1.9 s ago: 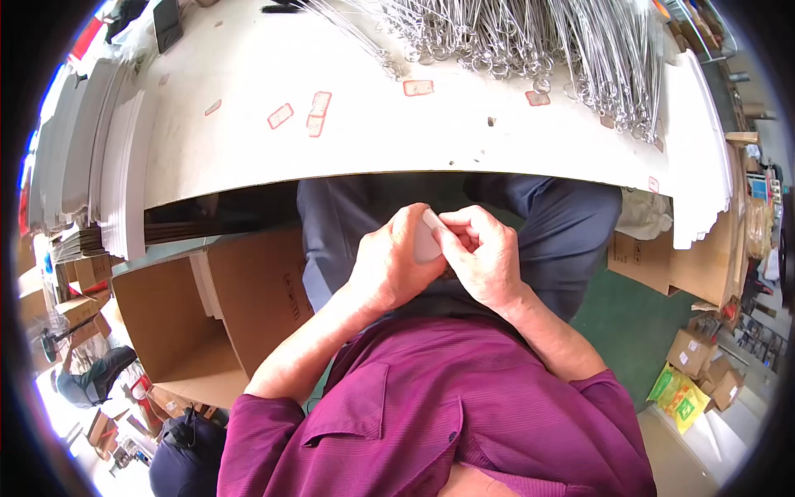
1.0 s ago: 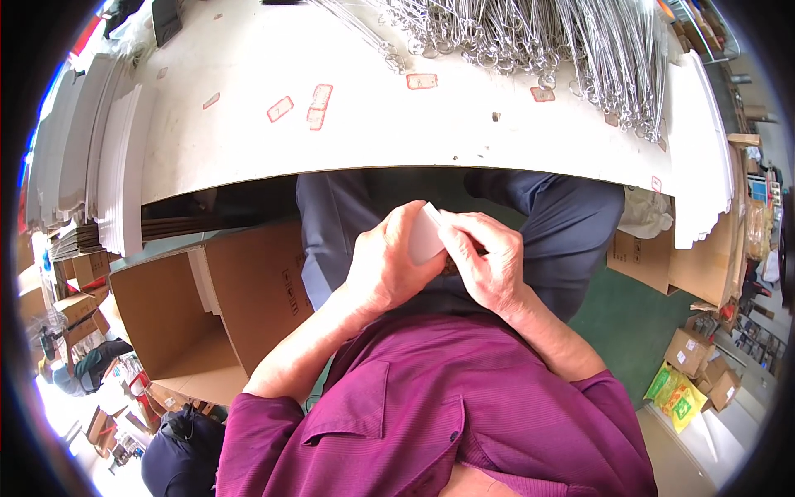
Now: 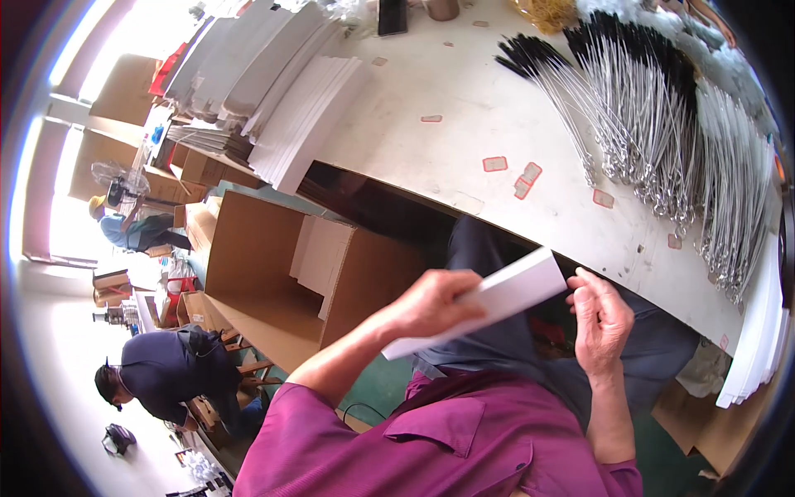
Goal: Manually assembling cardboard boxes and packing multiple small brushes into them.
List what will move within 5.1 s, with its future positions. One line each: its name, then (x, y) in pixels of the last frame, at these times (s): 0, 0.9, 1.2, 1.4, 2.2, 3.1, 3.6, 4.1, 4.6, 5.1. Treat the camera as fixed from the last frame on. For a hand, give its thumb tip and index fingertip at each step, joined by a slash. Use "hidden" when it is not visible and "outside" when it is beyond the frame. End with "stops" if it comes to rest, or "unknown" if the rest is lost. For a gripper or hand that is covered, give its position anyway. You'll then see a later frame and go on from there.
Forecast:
long white cardboard box: (477, 303) (381, 107) (571, 141) (571, 141) (343, 122) (337, 112) (332, 118) stops
long white cardboard box: hidden hidden hidden hidden (760, 305) (749, 222) (558, 257) (465, 261) (470, 257) (551, 252)
left hand: (482, 311)/(480, 298) (336, 99)/(335, 78) (430, 134)/(432, 118) (467, 176)/(470, 160) (344, 165)/(341, 136) (326, 157)/(317, 140) (574, 291)/(599, 236) (561, 281)/(573, 251) (554, 265)/(569, 216) (552, 269)/(581, 228)
right hand: (581, 288)/(580, 273) (591, 251)/(593, 245) (674, 286)/(680, 280) (722, 330)/(746, 322) (741, 370)/(757, 362) (721, 331)/(747, 312) (605, 316)/(619, 274) (588, 298)/(603, 252) (604, 272)/(623, 238) (583, 289)/(609, 261)

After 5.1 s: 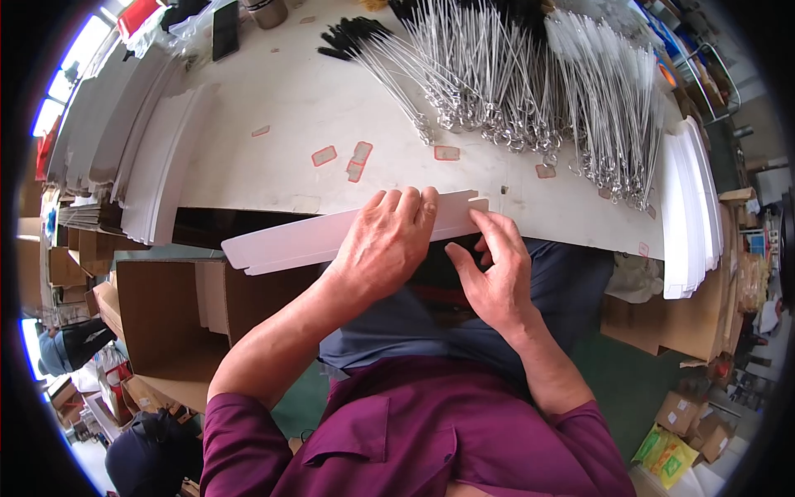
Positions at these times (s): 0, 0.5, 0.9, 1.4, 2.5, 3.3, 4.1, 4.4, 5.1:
long white cardboard box: (356, 232) (370, 235) (377, 240) (399, 248) (446, 212) (448, 182) (462, 199) (461, 212) (429, 267)
left hand: (415, 240)/(430, 190) (417, 245)/(436, 201) (423, 252)/(438, 207) (438, 259)/(448, 223) (418, 240)/(425, 187) (434, 208)/(430, 164) (390, 232)/(381, 169) (350, 228)/(348, 181) (437, 278)/(420, 242)
right hand: (453, 249)/(473, 213) (474, 235)/(466, 223) (486, 245)/(473, 229) (468, 265)/(471, 214) (484, 243)/(487, 191) (487, 217)/(486, 183) (505, 231)/(531, 181) (514, 237)/(537, 191) (505, 257)/(520, 226)

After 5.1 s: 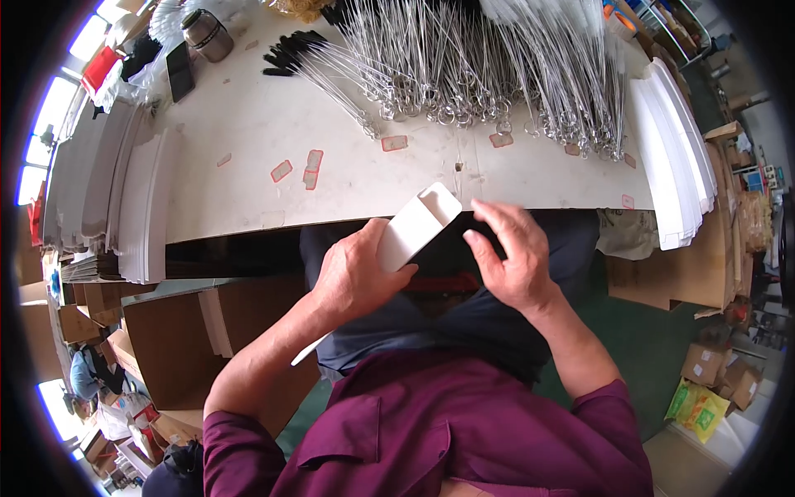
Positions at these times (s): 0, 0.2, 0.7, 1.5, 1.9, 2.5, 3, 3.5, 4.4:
long white cardboard box: (379, 258) (383, 265) (385, 288) (387, 309) (394, 291) (409, 286) (414, 289) (414, 290) (405, 287)
left hand: (409, 268)/(388, 236) (415, 275)/(391, 247) (423, 288)/(399, 236) (426, 285)/(415, 250) (437, 283)/(421, 248) (442, 292)/(413, 246) (435, 302)/(416, 267) (435, 305)/(417, 268) (426, 294)/(405, 261)
right hand: (472, 235)/(478, 201) (453, 245)/(460, 211) (436, 253)/(436, 248) (425, 272)/(427, 264) (433, 272)/(432, 249) (425, 268)/(433, 267) (435, 264)/(439, 271) (433, 269)/(437, 277) (409, 299)/(413, 258)

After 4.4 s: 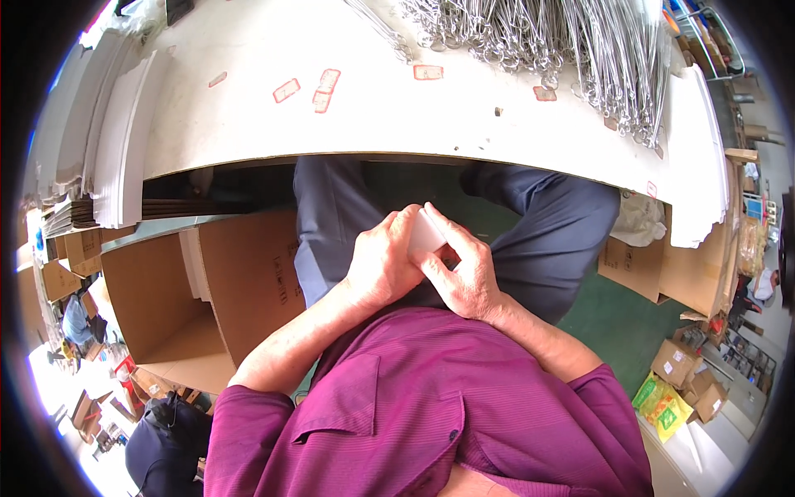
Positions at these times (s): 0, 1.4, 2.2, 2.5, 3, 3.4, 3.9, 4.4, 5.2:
long white cardboard box: (424, 241) (211, 89) stops
set of black-bristled wire brushes: hidden (353, 17) (348, 17) (339, 11) outside outside hidden (604, 37) (625, 128)
left hand: (436, 248)/(418, 210) (305, 31)/(274, 36) (376, 57)/(382, 52) (370, 51)/(371, 47) (340, 9)/(333, 9) unknown
right hand: (419, 253)/(428, 208) (494, 133)/(497, 129) (491, 137)/(495, 132) (488, 136)/(492, 129) (363, 90)/(363, 52) (356, 90)/(367, 49) (356, 79)/(359, 56) (614, 37)/outside (622, 132)/(600, 124)

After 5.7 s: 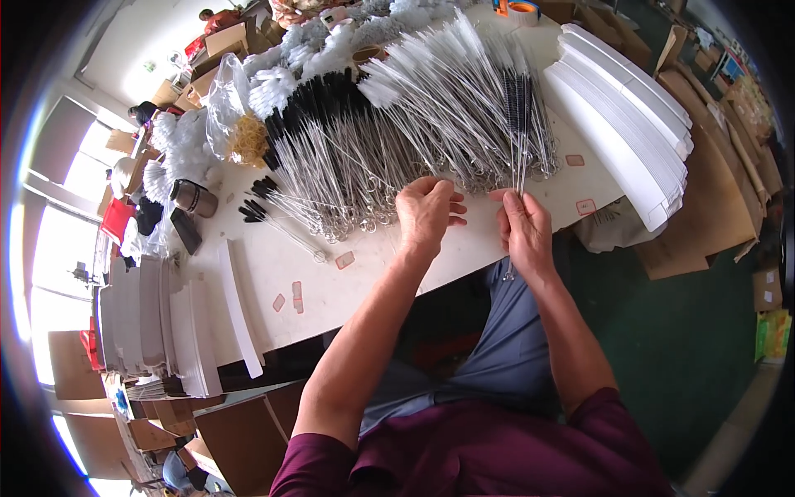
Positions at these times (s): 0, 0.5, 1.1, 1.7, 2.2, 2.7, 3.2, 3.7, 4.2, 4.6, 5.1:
set of black-bristled wire brushes: (517, 174) (461, 129) (461, 123) (427, 123) (486, 85) (368, 297) (409, 289) (413, 285) (405, 295) (395, 308) (398, 313)
set of white-bristled wire brushes: (420, 155) (390, 139) (292, 191) (280, 168) (315, 233) (392, 326) (413, 335) (417, 328) (407, 327) (394, 331) (398, 330)
left hand: (452, 183)/(454, 182) (401, 157)/(410, 175) (277, 244)/(288, 268) (263, 239)/(279, 263) (290, 299)/(298, 316) (347, 328)/(351, 341) (334, 311)/(356, 307) (348, 304)/(363, 314) (338, 301)/(344, 300) (322, 304)/(335, 297) (319, 300)/(323, 282)
right hand: (511, 192)/(493, 200) (454, 131)/(440, 149) (450, 117)/(441, 134) (417, 128)/(412, 146) (473, 120)/(458, 137) (399, 314)/(416, 320) (425, 308)/(438, 335) (426, 305)/(436, 331) (424, 317)/(416, 318) (417, 329)/(411, 335) (424, 339)/(421, 341)

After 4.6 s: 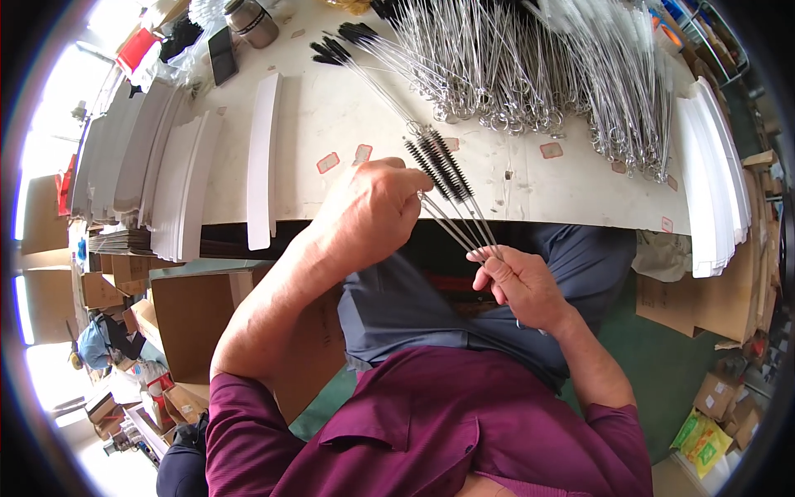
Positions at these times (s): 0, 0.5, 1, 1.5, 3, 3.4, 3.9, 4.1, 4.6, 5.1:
set of black-bristled wire brushes: (472, 224) (468, 230) (468, 230) (478, 229) (533, 187) (556, 178) (553, 174) (556, 177) (562, 174) (570, 171)
set of white-bristled wire brushes: (472, 248) (471, 249) (473, 249) (476, 243) (531, 208) (547, 193) (544, 187) (546, 187) (552, 182) (559, 179)
left hand: (404, 184)/(422, 182) (393, 178)/(404, 160) (393, 185)/(403, 168) (405, 191)/(418, 168) (476, 208)/(472, 215) (493, 290)/(501, 264) (491, 261)/(491, 249) (489, 262)/(487, 254) (482, 246)/(483, 248) (492, 251)/(484, 264)
right hand: (491, 256)/(474, 260) (490, 270)/(477, 269) (492, 271)/(483, 270) (497, 258)/(488, 252) (541, 165)/(512, 188) (574, 145)/(543, 145) (572, 150)/(544, 149) (578, 149)/(550, 147) (584, 151)/(557, 146) (594, 153)/(567, 145)

